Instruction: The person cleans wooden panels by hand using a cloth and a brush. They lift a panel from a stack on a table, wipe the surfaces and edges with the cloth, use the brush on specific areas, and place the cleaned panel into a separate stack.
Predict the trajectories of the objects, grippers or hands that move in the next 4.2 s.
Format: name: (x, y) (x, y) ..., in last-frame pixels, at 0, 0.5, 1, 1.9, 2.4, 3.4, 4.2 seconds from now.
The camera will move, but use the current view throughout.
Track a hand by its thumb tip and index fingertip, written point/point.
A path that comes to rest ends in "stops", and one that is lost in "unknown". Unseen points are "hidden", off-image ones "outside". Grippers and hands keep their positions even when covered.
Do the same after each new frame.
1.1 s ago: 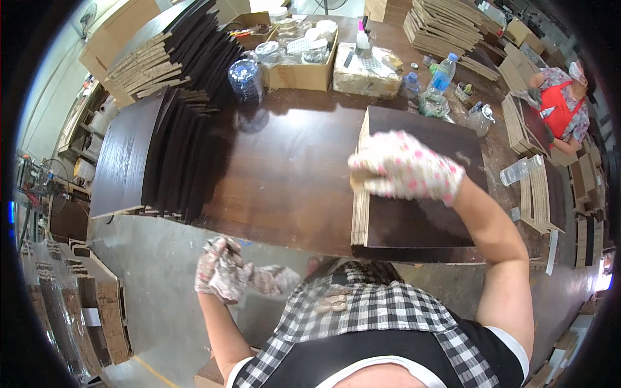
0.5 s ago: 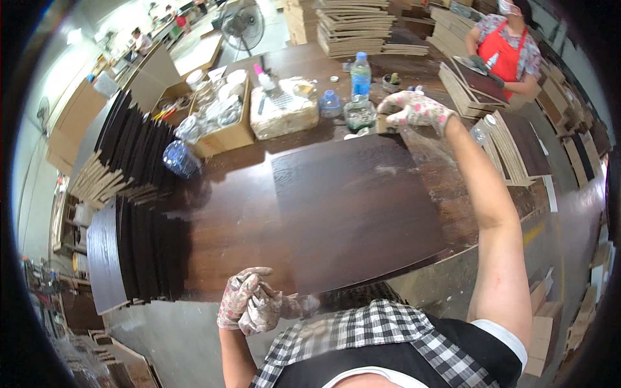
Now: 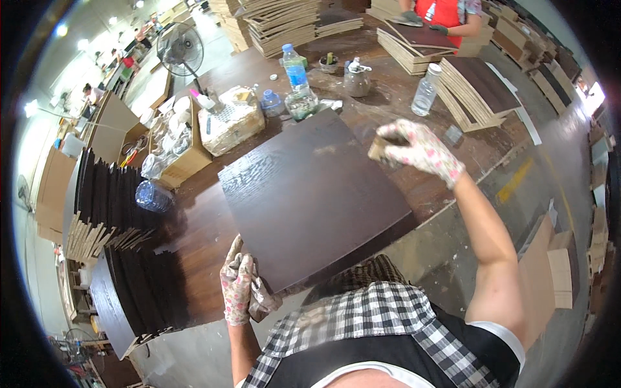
stained white cloth: (262, 297) (261, 293) (242, 306) (280, 203) (366, 173) (249, 212) hidden
small wooden brush: (379, 148) (409, 222) (292, 286) (436, 202) (444, 194) (416, 133) (378, 147)
dark brown wooden panel: (309, 199) (309, 199) (309, 199) (309, 199) (309, 199) (309, 199) (256, 223)
left hand: (252, 257)/(238, 238) (243, 261)/(240, 241) (210, 285)/(213, 268) (277, 218)/(267, 183) (350, 197)/(360, 168) (290, 241)/(285, 218) (183, 237)/(178, 220)
right hand: (388, 152)/(384, 133) (407, 228)/(422, 204) (293, 293)/(294, 266) (437, 207)/(447, 184) (448, 201)/(454, 178) (430, 135)/(424, 122) (388, 145)/(380, 124)

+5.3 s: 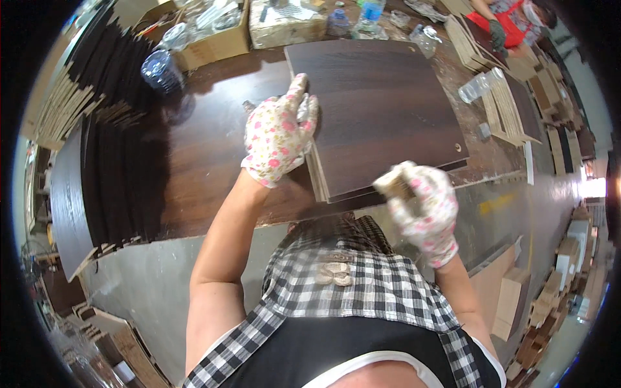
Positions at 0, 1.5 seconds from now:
stained white cloth: (249, 110) (222, 107)
small wooden brush: (392, 184) (402, 37)
dark brown wooden panel: (380, 112) (346, 113)
left hand: (313, 103)/(302, 81) (183, 41)/(187, 26)
right hand: (393, 197)/(402, 165) (406, 39)/(405, 30)

